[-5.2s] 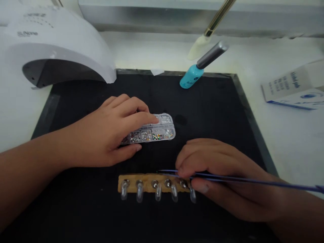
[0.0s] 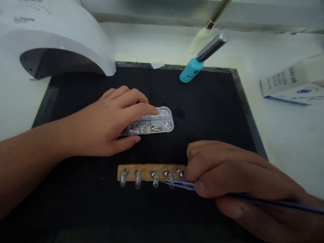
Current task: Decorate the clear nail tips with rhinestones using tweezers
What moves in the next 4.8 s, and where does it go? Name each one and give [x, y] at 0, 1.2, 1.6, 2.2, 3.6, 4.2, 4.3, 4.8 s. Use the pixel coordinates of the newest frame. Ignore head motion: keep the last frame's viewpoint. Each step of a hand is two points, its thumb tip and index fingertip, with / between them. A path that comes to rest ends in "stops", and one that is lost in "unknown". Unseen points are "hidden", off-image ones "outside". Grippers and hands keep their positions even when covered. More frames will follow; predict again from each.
left hand: [138, 134]/[158, 115] [138, 133]/[158, 114] [139, 133]/[157, 114] [138, 134]/[157, 115] [147, 135]/[158, 112] [142, 132]/[162, 128] [142, 132]/[162, 127] [145, 133]/[165, 116]

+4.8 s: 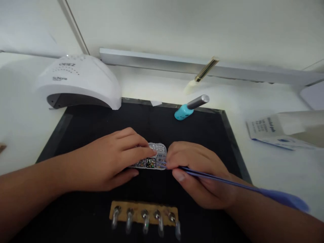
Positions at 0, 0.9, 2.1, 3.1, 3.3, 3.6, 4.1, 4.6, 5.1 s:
blue-purple tweezers: [225, 182] [200, 174] [197, 175] [197, 174] [197, 176] [195, 177] [195, 177] [198, 165] [204, 142]
right hand: [172, 167]/[166, 171] [167, 169]/[163, 171] [168, 166]/[163, 170] [168, 168]/[165, 170] [167, 171]/[165, 173] [167, 169]/[163, 172] [168, 171]/[164, 173] [171, 166]/[165, 166] [184, 145]/[175, 152]

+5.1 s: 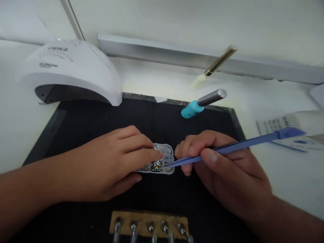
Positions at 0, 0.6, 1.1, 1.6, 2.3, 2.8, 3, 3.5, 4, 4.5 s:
left hand: [140, 170]/[163, 159] [136, 174]/[157, 157] [136, 171]/[156, 153] stops

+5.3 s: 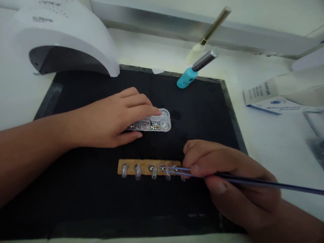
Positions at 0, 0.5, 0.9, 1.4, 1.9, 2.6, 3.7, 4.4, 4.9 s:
blue-purple tweezers: [245, 181] [246, 172] hidden hidden [244, 125] [219, 121] [218, 121] [234, 121] hidden
left hand: [140, 131]/[160, 114] [141, 132]/[161, 114] [141, 131]/[160, 114] [142, 131]/[162, 115] [143, 132]/[165, 114] [146, 128]/[166, 116] [146, 126]/[165, 117] [141, 128]/[162, 112] [141, 133]/[162, 111]
right hand: [207, 181]/[190, 179] [221, 178]/[200, 169] [243, 202]/[216, 189] unknown

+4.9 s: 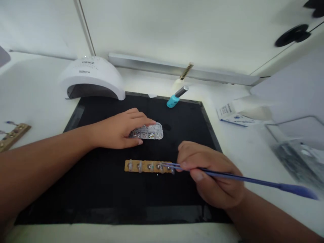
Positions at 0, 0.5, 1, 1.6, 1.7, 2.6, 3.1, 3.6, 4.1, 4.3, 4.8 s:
blue-purple tweezers: [233, 178] [226, 177] [224, 176] [213, 173] [214, 173] [214, 172] [218, 170] [228, 156] [221, 149] [218, 146] [307, 176]
left hand: [141, 140]/[156, 124] [154, 132]/[163, 122] [140, 172]/[147, 171] [142, 171]/[156, 166] [142, 172]/[157, 166] [142, 173]/[156, 166] [142, 172]/[155, 166] [139, 172]/[148, 165] [131, 132]/[135, 124] [129, 129]/[133, 121] [135, 132]/[142, 126]
right hand: [191, 171]/[180, 171] [189, 171]/[181, 176] [183, 166]/[177, 172] [180, 167]/[175, 171] [180, 167]/[175, 172] [180, 168]/[176, 173] [186, 166]/[182, 169] [199, 151]/[188, 152] [192, 142]/[183, 144] [191, 139]/[178, 136] [242, 155]/[220, 151]

